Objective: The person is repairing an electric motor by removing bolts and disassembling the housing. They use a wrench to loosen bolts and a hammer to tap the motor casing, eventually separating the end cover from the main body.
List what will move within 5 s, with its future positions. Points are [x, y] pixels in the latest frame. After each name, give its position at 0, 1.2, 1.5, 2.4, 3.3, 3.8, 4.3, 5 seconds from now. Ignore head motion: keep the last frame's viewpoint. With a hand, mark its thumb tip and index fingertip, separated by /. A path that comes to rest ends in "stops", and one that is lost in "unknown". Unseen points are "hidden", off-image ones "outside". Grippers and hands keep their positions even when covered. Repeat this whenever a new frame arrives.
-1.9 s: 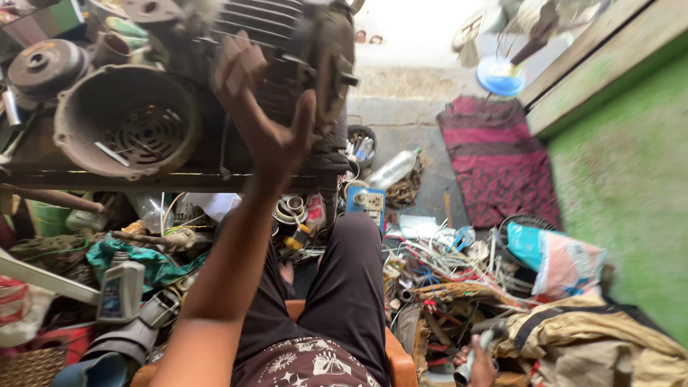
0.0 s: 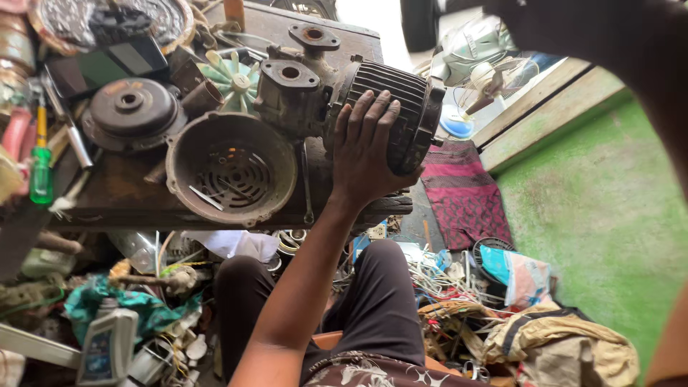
small sledge hammer with grey-green handle: hidden [521, 47] [530, 147] [410, 249] [396, 253] [406, 243] [521, 142] [463, 90]
left hand: [421, 164]/[395, 103] [419, 168]/[397, 107] [419, 167]/[386, 106] [432, 107]/[428, 94] [432, 111]/[424, 95] [436, 108]/[423, 95] [380, 67]/[377, 69] [386, 73]/[391, 81]

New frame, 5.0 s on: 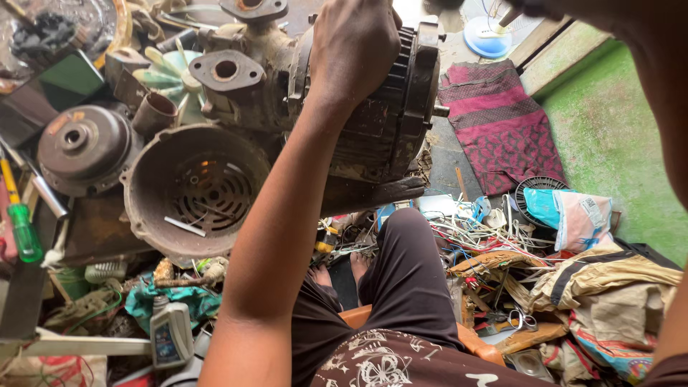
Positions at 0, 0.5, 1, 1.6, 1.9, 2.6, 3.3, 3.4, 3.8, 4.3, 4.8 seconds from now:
small sledge hammer with grey-green handle: [489, 4] [488, 3] [485, 0] [385, 204] [354, 186] [364, 194] [364, 194] [364, 194] [364, 194] [364, 194] [350, 186]
left hand: [378, 11]/[386, 20] [379, 5]/[385, 13] [420, 26]/[410, 22] [417, 26]/[401, 25] [412, 25]/[397, 21] [426, 23]/[405, 19] [434, 25]/[412, 22] [435, 25]/[410, 23] [442, 24]/[407, 22] outside/[369, 5] [317, 209]/[310, 209]
right hand: [504, 24]/[508, 20] [503, 14]/[498, 15] [501, 0]/outside [360, 208]/[347, 200] [329, 197]/[312, 181] [416, 99]/[421, 106] [434, 101]/[434, 110] [428, 105]/[428, 107] [424, 93]/[423, 117] [372, 189]/[383, 169] [369, 179]/[385, 163]

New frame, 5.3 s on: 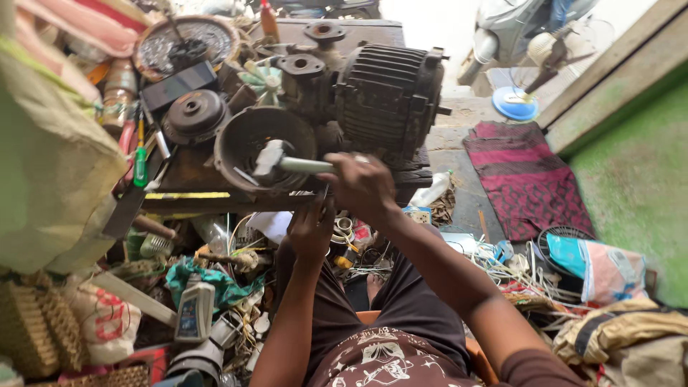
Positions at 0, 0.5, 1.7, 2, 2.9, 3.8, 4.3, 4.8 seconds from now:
small sledge hammer with grey-green handle: [306, 166] [292, 153] stops
steel ring wrench: [324, 202] [304, 236] [494, 150] [481, 152] [427, 154] [446, 187] [449, 195] [452, 173]
left hand: [330, 202]/[321, 192] [285, 246]/[281, 242] [389, 246]/[386, 241] [390, 249]/[386, 245] [419, 136]/[416, 110] [429, 124]/[429, 109] [434, 124]/[437, 115] [425, 124]/[430, 104]
right hand: [321, 177]/[332, 162] [319, 217]/[320, 207] [463, 158]/[462, 158] [461, 158]/[460, 157] [430, 157]/[427, 145] [453, 185]/[460, 172] [451, 198]/[461, 184] [433, 209]/[432, 183]

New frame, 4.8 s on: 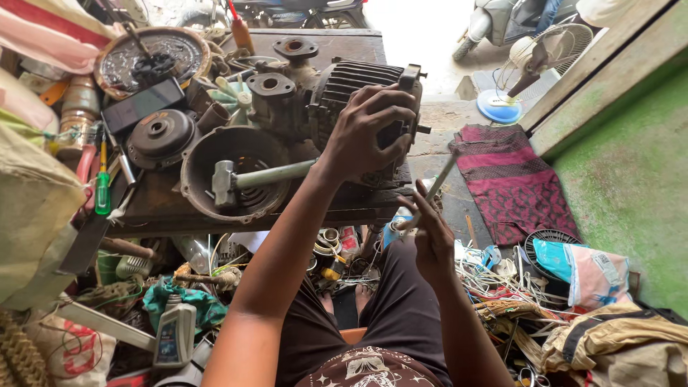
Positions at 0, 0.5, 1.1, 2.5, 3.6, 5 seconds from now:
steel ring wrench: [435, 187] [412, 166] [410, 168] [420, 90] [415, 123] [407, 169]
left hand: [406, 138]/[410, 118] [398, 140]/[409, 118] [405, 139]/[408, 129] [407, 134]/[400, 84] [408, 129]/[404, 97] [407, 135]/[405, 120]
right hand: [417, 223]/[416, 197] [408, 175]/[418, 151] [406, 168]/[415, 146] [419, 18]/outside [424, 88]/[420, 119] [404, 188]/[406, 186]

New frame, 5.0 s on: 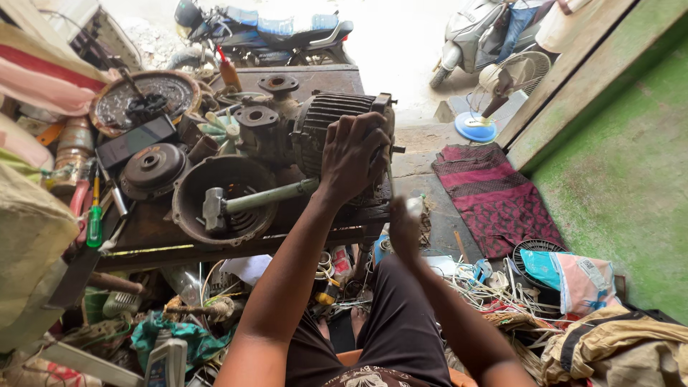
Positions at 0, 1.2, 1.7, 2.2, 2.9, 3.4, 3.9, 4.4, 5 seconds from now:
steel ring wrench: [391, 188] [388, 195] [388, 196] [388, 196] [384, 200] [381, 198] [381, 196] [374, 198] [402, 112]
black smartphone: [135, 141] [135, 141] [150, 130] [151, 130] [137, 142] [98, 106] [288, 376] [301, 383] [304, 361]
left hand: [386, 155]/[384, 142] [196, 137]/[134, 103] [149, 143]/[119, 91] [155, 136]/[113, 86] [136, 179]/[115, 111] [104, 150]/[62, 100] [271, 377]/[272, 355] [293, 375]/[288, 365] [326, 329]/[327, 291]
right hand: [390, 207]/[392, 205] [374, 224]/[378, 210] [372, 228]/[376, 213] [371, 229]/[376, 214] [375, 230]/[376, 215] [376, 222]/[376, 206] [369, 231]/[380, 216] [344, 259]/[358, 244] [416, 54]/[418, 69]

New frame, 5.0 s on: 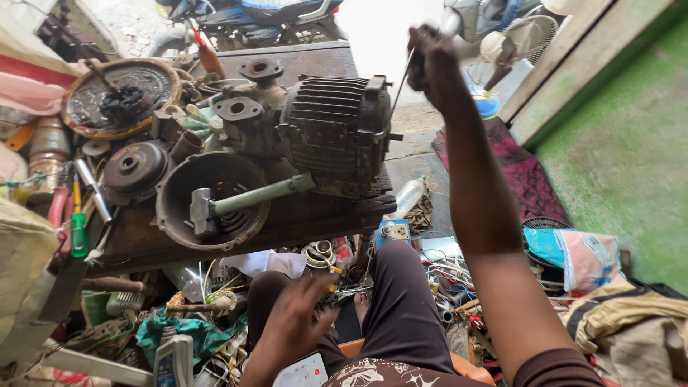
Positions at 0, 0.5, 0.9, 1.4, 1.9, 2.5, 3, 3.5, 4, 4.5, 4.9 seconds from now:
steel ring wrench: [400, 91] [400, 128] [401, 128] [406, 131] [403, 130] [401, 148] [383, 190] [378, 176] [398, 84] [394, 123] [393, 124]
left hand: [330, 320]/[328, 283] [390, 138]/[383, 130] [384, 139]/[381, 132] [386, 143]/[381, 134] [391, 142]/[382, 135] [394, 145]/[384, 136] [392, 144]/[382, 108] [349, 126]/[356, 111] [350, 132]/[357, 116] [373, 139]/[366, 117] [382, 140]/[378, 129]
right hand: [413, 26]/[416, 43] [411, 111]/[406, 123] [418, 102]/[412, 126] [431, 96]/[427, 129] [426, 95]/[424, 124] [417, 134]/[414, 156] [377, 224]/[388, 218] [344, 222]/[364, 212] outside/[404, 15] [394, 87]/[393, 100] [409, 85]/[400, 118]

